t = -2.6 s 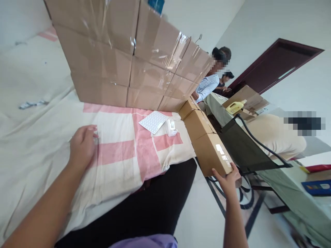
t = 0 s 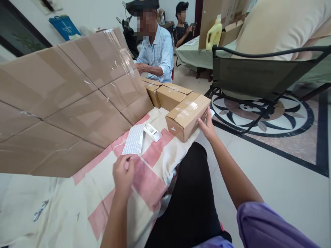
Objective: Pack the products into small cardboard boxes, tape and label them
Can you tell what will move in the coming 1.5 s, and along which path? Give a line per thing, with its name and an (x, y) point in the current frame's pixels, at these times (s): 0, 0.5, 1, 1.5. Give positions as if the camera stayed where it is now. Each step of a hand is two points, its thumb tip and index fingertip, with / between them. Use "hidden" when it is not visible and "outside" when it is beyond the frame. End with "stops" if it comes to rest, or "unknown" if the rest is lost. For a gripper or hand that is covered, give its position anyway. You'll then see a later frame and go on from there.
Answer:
small taped cardboard box: (188, 116) (196, 118) (196, 118) hidden
left hand: (132, 160)/(134, 159) (68, 224)/(71, 219) (43, 190)/(49, 186) unknown
right hand: (198, 120)/(206, 108) (165, 174)/(176, 179) (68, 224)/(70, 220) (12, 218)/(12, 215)

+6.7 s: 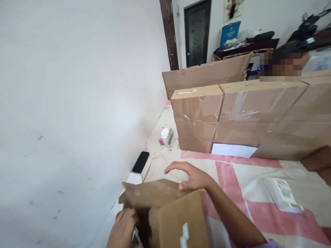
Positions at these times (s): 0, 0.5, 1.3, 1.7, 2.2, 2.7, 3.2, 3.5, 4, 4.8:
small cardboard box with flaps: (163, 217) (212, 229) (204, 181) (215, 190) (191, 185) (191, 181) (191, 180) (190, 179) (187, 178) (211, 202)
white and pink product pack: (166, 136) (166, 136) (166, 134) (159, 138) (199, 175) (190, 182) (191, 180) (192, 182) (189, 180) (210, 203)
left hand: (143, 226)/(138, 229) (202, 222)/(206, 231) (172, 139)/(164, 135) (162, 137)/(161, 138) (187, 187)/(195, 172) (179, 190)/(192, 178) (182, 184)/(196, 178) (184, 184)/(199, 184) (187, 189)/(195, 183) (178, 182)/(184, 176)
right hand: (177, 190)/(166, 174) (213, 199)/(212, 183) (206, 174)/(215, 182) (210, 159)/(217, 165) (189, 156)/(194, 159) (192, 154)/(194, 157) (194, 152)/(194, 155) (193, 152)/(193, 154) (194, 152)/(193, 154) (243, 236)/(240, 197)

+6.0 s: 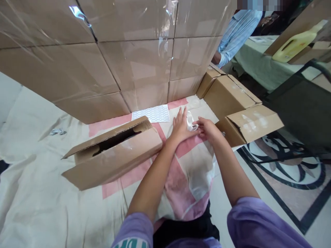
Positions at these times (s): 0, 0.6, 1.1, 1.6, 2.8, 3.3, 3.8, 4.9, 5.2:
small cardboard box with flaps: (114, 153) (114, 153) (114, 153) (114, 153) (115, 158) (111, 159) (116, 157) (104, 149) (104, 149)
sheet of blue-bordered labels: (151, 114) (151, 114) (151, 114) (151, 114) (151, 114) (151, 114) (151, 114) (151, 114) (154, 106)
strip of clear tape: hidden (196, 128) (199, 133) (214, 135) (114, 149) (111, 154) (113, 147) (124, 143) (124, 143)
left hand: (199, 133)/(187, 109) (195, 132)/(187, 109) (195, 133)/(187, 109) (204, 130)/(200, 116) (100, 151)/(95, 127) (99, 158)/(96, 130) (114, 154)/(100, 123) (204, 126)/(202, 127) (176, 114)/(175, 115)
right hand: (195, 117)/(194, 124) (197, 127)/(202, 134) (194, 137)/(198, 143) (209, 138)/(209, 142) (124, 140)/(118, 113) stops

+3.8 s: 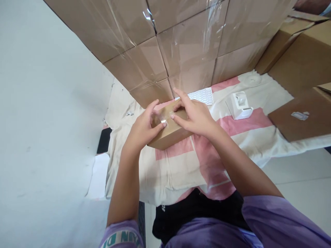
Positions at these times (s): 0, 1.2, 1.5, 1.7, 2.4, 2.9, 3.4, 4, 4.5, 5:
small cardboard box with flaps: (168, 126) (162, 116) stops
sheet of blue-bordered labels: (199, 97) (199, 97) (198, 87) (203, 73) (204, 59) (257, 46) (241, 66) (239, 68) (241, 78) (243, 78)
strip of clear tape: (165, 120) (173, 119) stops
left hand: (166, 124)/(157, 101) (272, 85)/(267, 90) (227, 85)/(226, 87) (215, 88)/(212, 77) (210, 82)/(213, 72) (207, 80)/(216, 71) (210, 84)/(216, 79) (209, 82)/(215, 85) (211, 80)/(216, 81) (210, 79)/(216, 79)

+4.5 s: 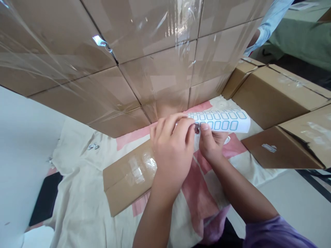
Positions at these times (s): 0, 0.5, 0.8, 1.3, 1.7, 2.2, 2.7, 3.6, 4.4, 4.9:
small taped cardboard box: (292, 140) (292, 140) (292, 140) (292, 140) (292, 140) (292, 140) (292, 140) (292, 140) (283, 102) (324, 130)
small cardboard box with flaps: (129, 177) (129, 177) (129, 177) (129, 177) (129, 177) (129, 177) (129, 177) outside outside outside
sheet of blue-bordered labels: (220, 121) (221, 121) (215, 107) (186, 119) (192, 109) stops
strip of clear tape: (149, 163) (149, 163) (149, 163) hidden hidden hidden hidden outside outside outside
small blue-bordered label: hidden (198, 126) (201, 129) (179, 126) (171, 126) (165, 156) (165, 156) hidden hidden hidden
left hand: (190, 125)/(195, 126) (190, 125)/(196, 124) (194, 131)/(201, 136) (172, 126)/(171, 115) (166, 126)/(164, 114) (146, 123)/(147, 119) (148, 124)/(150, 123) (160, 122)/(161, 122) (252, 123)/(262, 88) outside/(326, 136)
right hand: (202, 123)/(194, 131) (205, 123)/(196, 131) (208, 113)/(201, 123) (175, 124)/(174, 138) (177, 132)/(174, 121) (174, 151)/(172, 154) (166, 165)/(159, 129) outside outside outside

